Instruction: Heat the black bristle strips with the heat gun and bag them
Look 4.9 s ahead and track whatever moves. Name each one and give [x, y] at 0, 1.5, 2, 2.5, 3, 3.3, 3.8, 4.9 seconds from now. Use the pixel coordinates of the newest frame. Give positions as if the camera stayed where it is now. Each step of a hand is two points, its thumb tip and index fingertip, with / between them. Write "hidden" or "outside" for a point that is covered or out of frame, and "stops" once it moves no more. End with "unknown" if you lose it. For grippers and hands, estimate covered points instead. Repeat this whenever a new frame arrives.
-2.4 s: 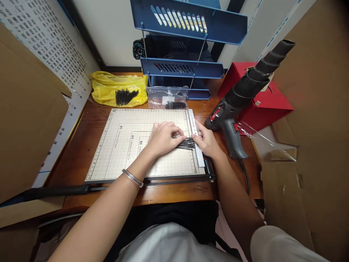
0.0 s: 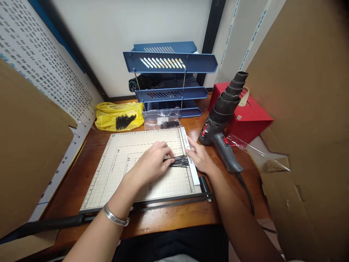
left hand: [173, 158]/[173, 160] [177, 154]/[179, 157] [180, 156]/[180, 159] [181, 160]/[182, 156] [192, 182]/[183, 162] [193, 181]/[184, 162] [193, 188]/[185, 167] [200, 194]/[191, 172]

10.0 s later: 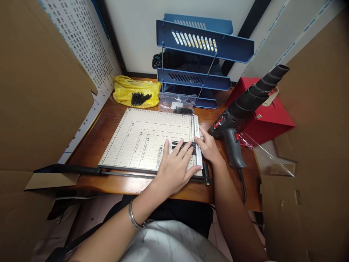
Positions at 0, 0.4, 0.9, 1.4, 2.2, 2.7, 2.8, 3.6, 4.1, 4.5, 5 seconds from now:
left hand: [200, 166]/[195, 148] [201, 167]/[195, 148] [201, 167]/[194, 148] [202, 167]/[193, 147] [201, 168]/[194, 148] [198, 175]/[192, 156] [199, 175]/[192, 156] [200, 164]/[193, 144] [204, 160]/[195, 141] [200, 161]/[191, 140] [194, 163]/[187, 143]

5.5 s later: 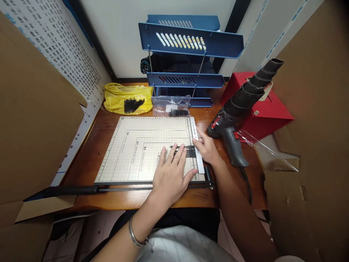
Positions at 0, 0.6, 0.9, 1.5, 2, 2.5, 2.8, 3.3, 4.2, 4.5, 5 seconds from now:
left hand: [196, 169]/[187, 149] [201, 168]/[191, 147] [203, 169]/[192, 147] [204, 169]/[193, 147] [193, 164]/[186, 144] [186, 144]/[186, 145] [187, 145]/[186, 146] [186, 146]/[186, 148] [173, 161]/[172, 145] [172, 160]/[174, 144] [172, 158]/[174, 143]
right hand: [192, 140]/[191, 127] [193, 140]/[192, 127] [193, 139]/[191, 126] [193, 139]/[191, 127] [193, 139]/[192, 127] [193, 139]/[192, 127] [193, 139]/[192, 127] [194, 139]/[192, 126] [191, 157]/[188, 141] [195, 160]/[192, 142] [197, 158]/[195, 138]

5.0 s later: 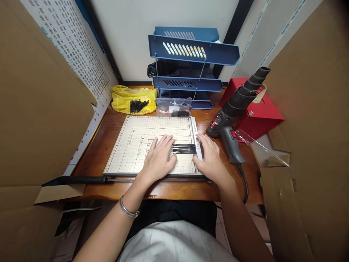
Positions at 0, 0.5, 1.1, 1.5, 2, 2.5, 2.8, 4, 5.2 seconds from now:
bunch of thin black bristle strips: [184, 148] [179, 149] stops
left hand: [174, 153]/[176, 140] [174, 161]/[173, 144] [174, 162]/[177, 149] [178, 163]/[174, 147] [180, 159]/[175, 145] [180, 157]/[172, 142] [180, 156]/[173, 143] [181, 164]/[174, 147] [182, 166]/[174, 148]
right hand: [197, 154]/[196, 136] [182, 159]/[180, 142] [177, 158]/[179, 142] stops

